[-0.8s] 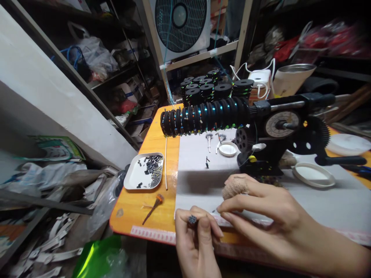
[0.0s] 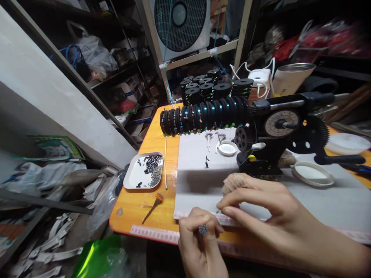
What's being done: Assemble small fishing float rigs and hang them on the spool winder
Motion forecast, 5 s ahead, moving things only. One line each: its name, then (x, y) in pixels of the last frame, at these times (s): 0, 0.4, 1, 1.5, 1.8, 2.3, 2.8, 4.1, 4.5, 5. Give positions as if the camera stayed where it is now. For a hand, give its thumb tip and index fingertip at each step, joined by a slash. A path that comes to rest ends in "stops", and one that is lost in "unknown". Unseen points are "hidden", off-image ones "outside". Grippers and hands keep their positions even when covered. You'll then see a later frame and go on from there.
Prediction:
small gray knurled needle tool: (203, 230) (218, 235) (196, 220) (175, 206) (180, 218) (193, 163) hidden (188, 208) (192, 201) (182, 190)
left hand: (204, 222)/(211, 225) (211, 225)/(217, 224) (176, 217)/(179, 221) (200, 222)/(202, 232) (198, 233)/(201, 238) (211, 157)/(208, 154) unknown
right hand: (229, 209)/(226, 217) (227, 215)/(221, 215) (239, 196)/(233, 200) (225, 197)/(218, 204) (224, 153)/(212, 158) (232, 150)/(218, 154) (230, 146)/(220, 152) (227, 151)/(214, 151) (259, 155)/(247, 152) (289, 158)/(289, 145)

